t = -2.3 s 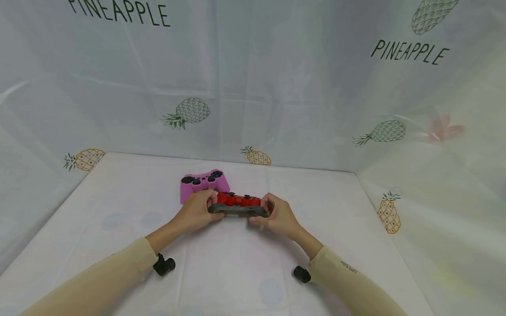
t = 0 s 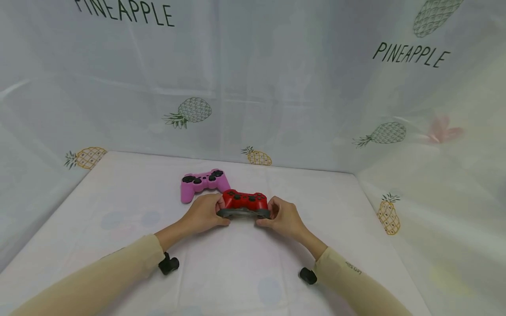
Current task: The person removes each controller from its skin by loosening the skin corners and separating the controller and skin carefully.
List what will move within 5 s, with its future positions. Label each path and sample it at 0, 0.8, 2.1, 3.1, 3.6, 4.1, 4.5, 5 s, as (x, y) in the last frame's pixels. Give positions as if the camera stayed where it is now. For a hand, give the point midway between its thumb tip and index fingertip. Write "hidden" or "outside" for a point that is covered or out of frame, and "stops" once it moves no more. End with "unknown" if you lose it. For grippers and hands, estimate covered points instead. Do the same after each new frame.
gray translucent controller skin: (244, 213) (247, 213) (251, 215) (246, 231) (244, 238) (243, 229) (240, 225) (239, 224)
left hand: (226, 219) (230, 220) (235, 222) (226, 236) (225, 245) (229, 232) (229, 233) (223, 227)
right hand: (264, 221) (268, 221) (272, 221) (265, 232) (262, 236) (258, 226) (255, 224) (258, 229)

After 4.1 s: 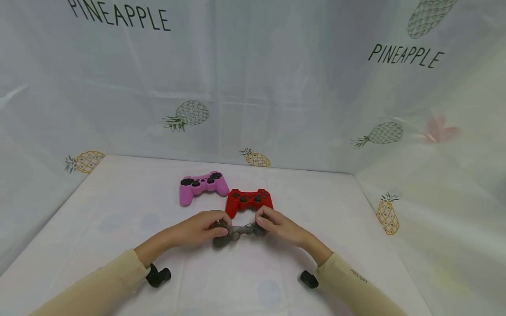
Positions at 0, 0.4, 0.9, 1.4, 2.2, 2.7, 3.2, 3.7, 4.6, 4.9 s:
gray translucent controller skin: (241, 231) (239, 227) (237, 226) (237, 226) (230, 238) (233, 229) (232, 224) (232, 221) (231, 224) (231, 227)
left hand: (228, 234) (228, 235) (221, 229) (222, 224) (214, 235) (210, 227) (209, 223) (205, 219) (207, 221) (211, 226)
right hand: (256, 227) (253, 226) (257, 231) (257, 233) (243, 242) (254, 236) (254, 227) stops

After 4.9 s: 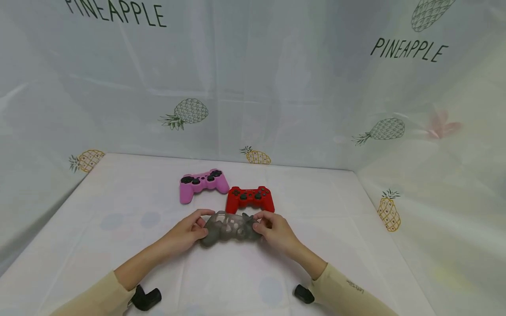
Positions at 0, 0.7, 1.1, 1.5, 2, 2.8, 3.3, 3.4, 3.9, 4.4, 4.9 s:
gray translucent controller skin: (231, 226) (233, 227) (233, 230) (233, 224) (233, 227) (236, 224) (237, 223) (239, 226) (254, 228) (282, 227) (301, 228)
left hand: (211, 225) (213, 222) (216, 225) (210, 220) (212, 219) (212, 221) (215, 221) (217, 222) (232, 228) (264, 226) (282, 228)
right hand: (254, 227) (258, 228) (251, 228) (255, 220) (253, 227) (258, 219) (262, 222) (264, 222) (277, 225) (305, 225) (324, 227)

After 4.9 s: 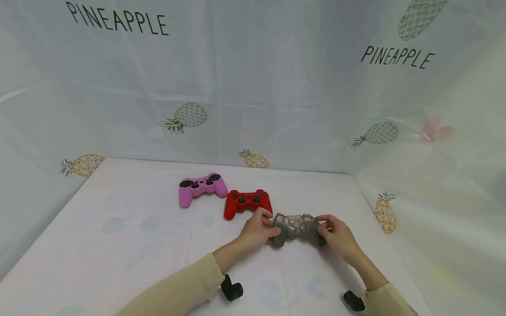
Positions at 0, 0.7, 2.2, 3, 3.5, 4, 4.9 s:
red game controller: (248, 200) (248, 200) (248, 201) (260, 198) (278, 196) (291, 199) (291, 199)
left hand: (278, 228) (260, 218) (232, 205) (246, 202) (264, 201) (276, 203) (277, 201)
right hand: (320, 228) (315, 220) (264, 204) (278, 201) (296, 200) (308, 203) (308, 203)

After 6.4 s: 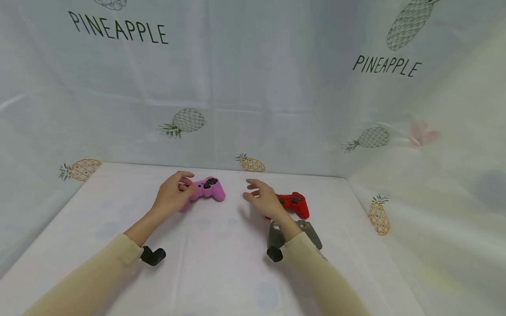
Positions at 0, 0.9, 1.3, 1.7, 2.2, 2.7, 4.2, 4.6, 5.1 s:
black controller in pink skin: (200, 190) (199, 190) (200, 191) (200, 190) (200, 191) (200, 192) (230, 222) (229, 226) (229, 228)
left hand: (193, 183) (174, 185) (179, 187) (181, 187) (182, 186) (183, 187) (215, 216) (215, 222) (216, 225)
right hand: (245, 189) (213, 179) (213, 179) (213, 180) (213, 182) (214, 185) (245, 220) (245, 226) (244, 229)

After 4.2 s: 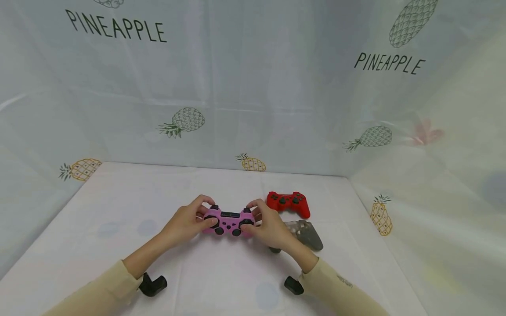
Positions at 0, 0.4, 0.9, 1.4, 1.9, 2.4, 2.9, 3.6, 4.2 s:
left hand: (215, 216) (214, 222) (215, 225) stops
right hand: (245, 220) (245, 226) (244, 229) (244, 231) (244, 228) (242, 225) (241, 221) (240, 225) (239, 227)

